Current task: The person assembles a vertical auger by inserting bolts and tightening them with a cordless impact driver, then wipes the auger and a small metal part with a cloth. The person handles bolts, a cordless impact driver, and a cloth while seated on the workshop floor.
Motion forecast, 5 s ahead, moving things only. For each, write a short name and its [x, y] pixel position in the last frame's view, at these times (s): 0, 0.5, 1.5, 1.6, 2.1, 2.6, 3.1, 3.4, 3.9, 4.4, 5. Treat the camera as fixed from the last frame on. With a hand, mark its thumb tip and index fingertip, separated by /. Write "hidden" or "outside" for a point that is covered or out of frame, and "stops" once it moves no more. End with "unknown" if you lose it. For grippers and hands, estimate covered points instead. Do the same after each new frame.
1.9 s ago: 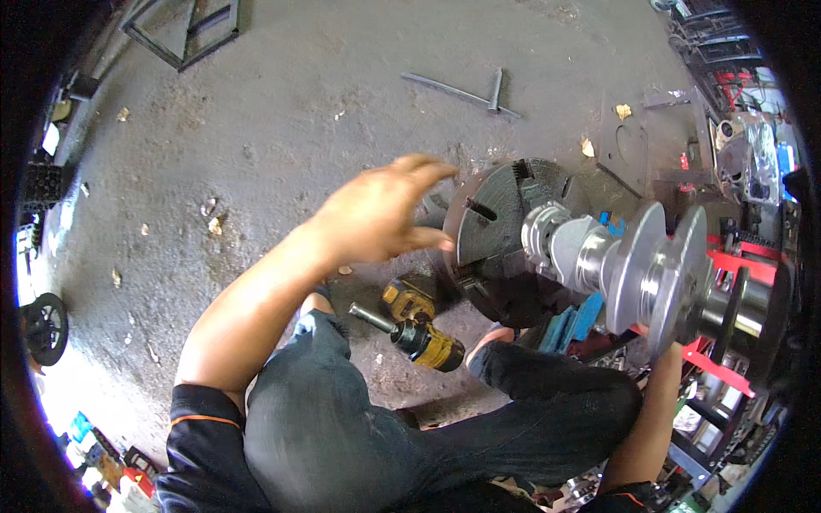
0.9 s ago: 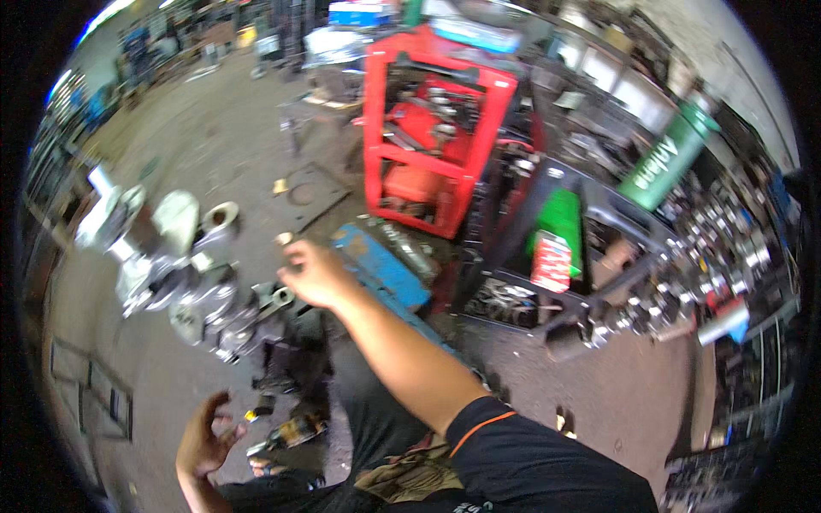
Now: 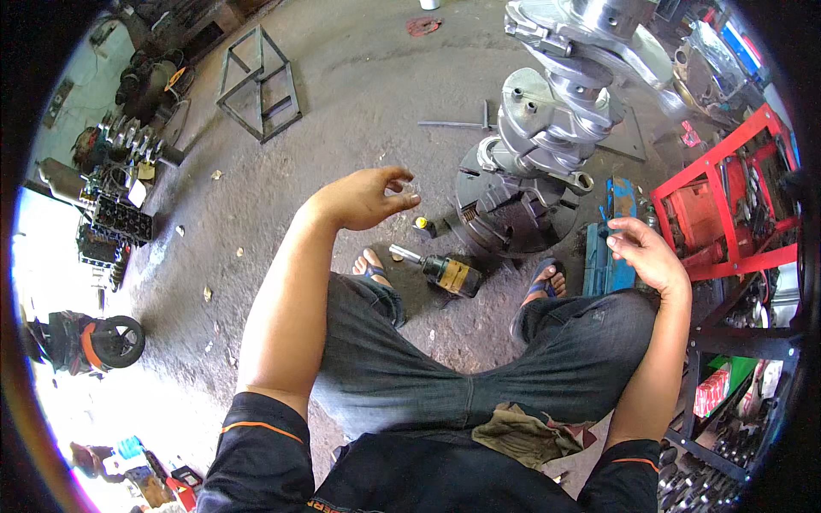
long dark bolt: hidden hidden hidden hidden hidden [441, 163] [444, 141] [461, 161] [455, 156] [445, 154] [463, 147]
left hand: [415, 201]/[404, 181] [429, 206]/[424, 192] [484, 223]/[450, 229] [485, 224]/[452, 232] [478, 235]/[465, 230] [443, 158]/[436, 157] [428, 132]/[423, 129] [446, 149]/[445, 147] [441, 148]/[440, 146] [431, 140]/[430, 140] [449, 136]/[451, 137]
right hand: [609, 243]/[609, 228] [614, 243]/[613, 228] [576, 230]/[588, 216] [582, 212]/[594, 204] [590, 175]/[604, 172] [587, 186]/[602, 183] [578, 190]/[596, 179] [567, 194]/[585, 188] [565, 195]/[583, 193] stops

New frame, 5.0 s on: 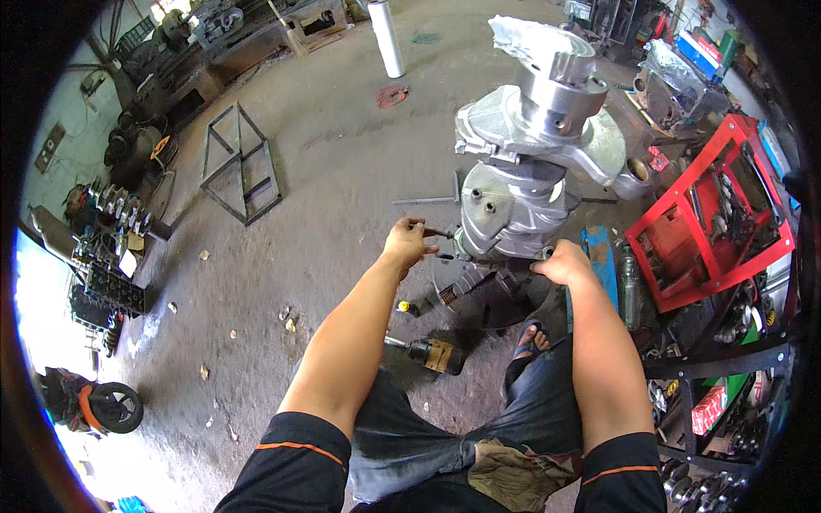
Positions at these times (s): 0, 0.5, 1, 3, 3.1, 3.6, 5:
shiny silver metal part: [541, 45] [541, 45] [541, 45] [634, 98] [638, 105] [621, 133] [621, 133]
long dark bolt: [435, 232] [462, 297] [458, 279] hidden hidden hidden hidden
small dark fastener: [476, 194] [476, 194] [476, 194] [476, 194] [476, 194] [476, 194] [429, 240]
left hand: [421, 224]/[423, 223] [465, 291]/[459, 291] [464, 291]/[458, 278] [646, 138]/[608, 74] [649, 148]/[614, 87] [623, 116]/[589, 63] [424, 240]/[426, 236]

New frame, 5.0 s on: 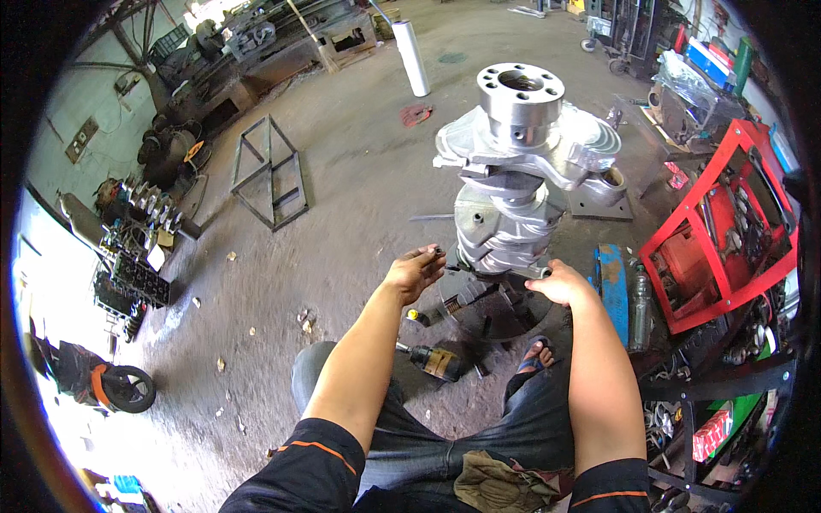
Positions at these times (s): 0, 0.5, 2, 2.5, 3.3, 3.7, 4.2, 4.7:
small dark fastener: [436, 251] [455, 269] [460, 267] [452, 270] hidden hidden hidden hidden
small dark fastener: [478, 218] [478, 218] [478, 218] [478, 218] [478, 218] [474, 227] [438, 202] [425, 237]
left hand: [431, 251]/[435, 247] [457, 261]/[456, 264] [465, 267]/[456, 278] [461, 275]/[443, 283] [432, 222]/[428, 215] [476, 225]/[473, 210] [423, 205]/[443, 196] [440, 246]/[431, 247]

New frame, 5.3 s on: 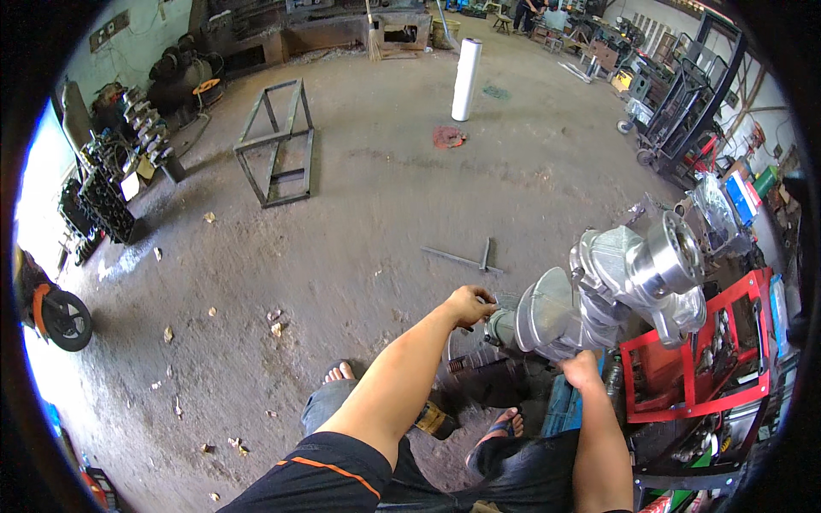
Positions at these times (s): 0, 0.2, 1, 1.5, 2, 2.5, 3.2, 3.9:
left hand: [494, 309]/[490, 304] [492, 313]/[490, 308] [491, 310]/[491, 306] [495, 301]/[491, 301] [494, 305]/[489, 306] [493, 305]/[483, 311] [493, 305]/[484, 309] [486, 295]/[473, 285]
right hand: [555, 362]/[562, 350] [559, 357]/[566, 339] [554, 350]/[560, 330] [553, 353]/[560, 332] [554, 356]/[562, 334] [555, 359]/[561, 335] [553, 360]/[557, 348] [550, 359]/[574, 335]

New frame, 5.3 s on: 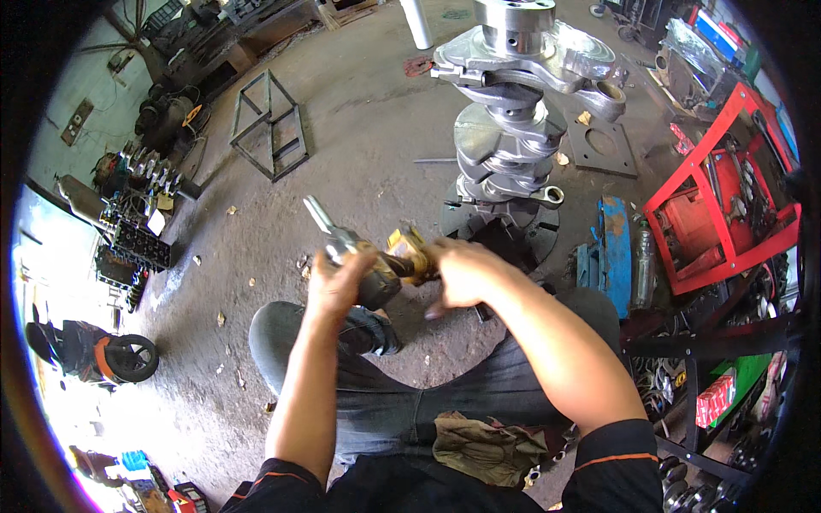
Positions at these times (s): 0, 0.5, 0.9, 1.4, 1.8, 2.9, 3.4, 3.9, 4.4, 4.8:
yellow and black cordless impact driver: [369, 267] [325, 266] [308, 226] [350, 196] [369, 213] [388, 220] [389, 222] [382, 227] [397, 210] [403, 209]
left hand: [369, 253]/[360, 253] [295, 283]/[313, 239] [348, 226]/[339, 203] [361, 189]/[367, 200] [381, 206]/[393, 225] [398, 215]/[405, 224] [397, 211]/[408, 230] [379, 205]/[396, 234] [388, 190]/[412, 216] [399, 189]/[421, 212]
right hand: [433, 309]/[430, 252] [369, 297]/[384, 253] [378, 296]/[379, 233] [520, 242]/[550, 246] [556, 200]/[572, 196] [537, 216]/[533, 206] [541, 218]/[537, 212] [545, 208]/[546, 203] [552, 197]/[552, 191] [552, 197]/[551, 190]

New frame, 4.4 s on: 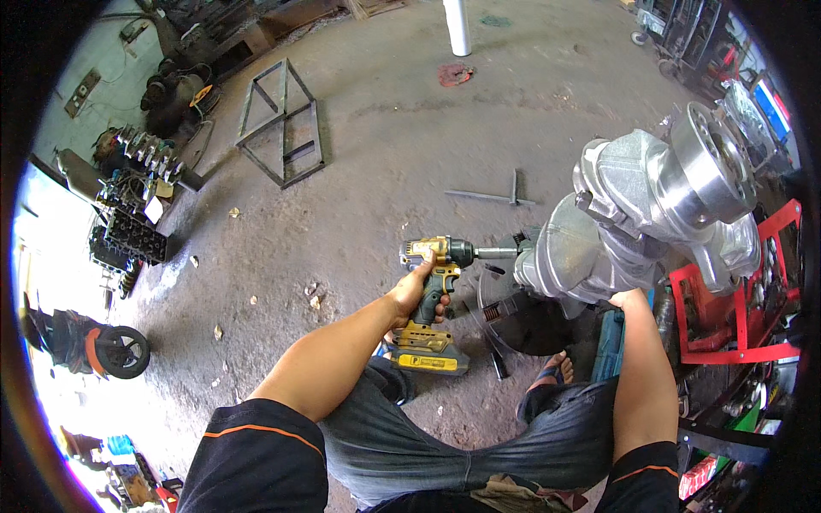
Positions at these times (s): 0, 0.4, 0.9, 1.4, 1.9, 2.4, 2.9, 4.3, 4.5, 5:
yellow and black cordless impact driver: [436, 274] [443, 273] [444, 274] [442, 279] [420, 282] [489, 346] [481, 402] [479, 433] stops
small dark bottle with yellow cap: [447, 311] [447, 311] [447, 311] [447, 311] [447, 311] [447, 311] [447, 311] [452, 398] [448, 392] [457, 393]
steel connecting rod: hidden hidden hidden hidden [599, 293] hidden hidden hidden [616, 275] [616, 275]
left hand: [428, 249]/[451, 282] [441, 250]/[462, 278] [444, 254]/[460, 277] [441, 252]/[460, 282] [409, 250]/[430, 293] [471, 375]/[472, 357] [429, 325]/[431, 298] [441, 391]/[434, 385] [432, 400]/[423, 400] [443, 404]/[426, 406]
right hand: [597, 272]/[597, 262] [598, 272]/[596, 261] [598, 272]/[595, 258] [598, 272]/[596, 257] [598, 295]/[608, 282] [534, 402]/[537, 338] [498, 409]/[485, 385] [527, 406]/[519, 367] [563, 381]/[567, 351] [573, 358]/[575, 328]

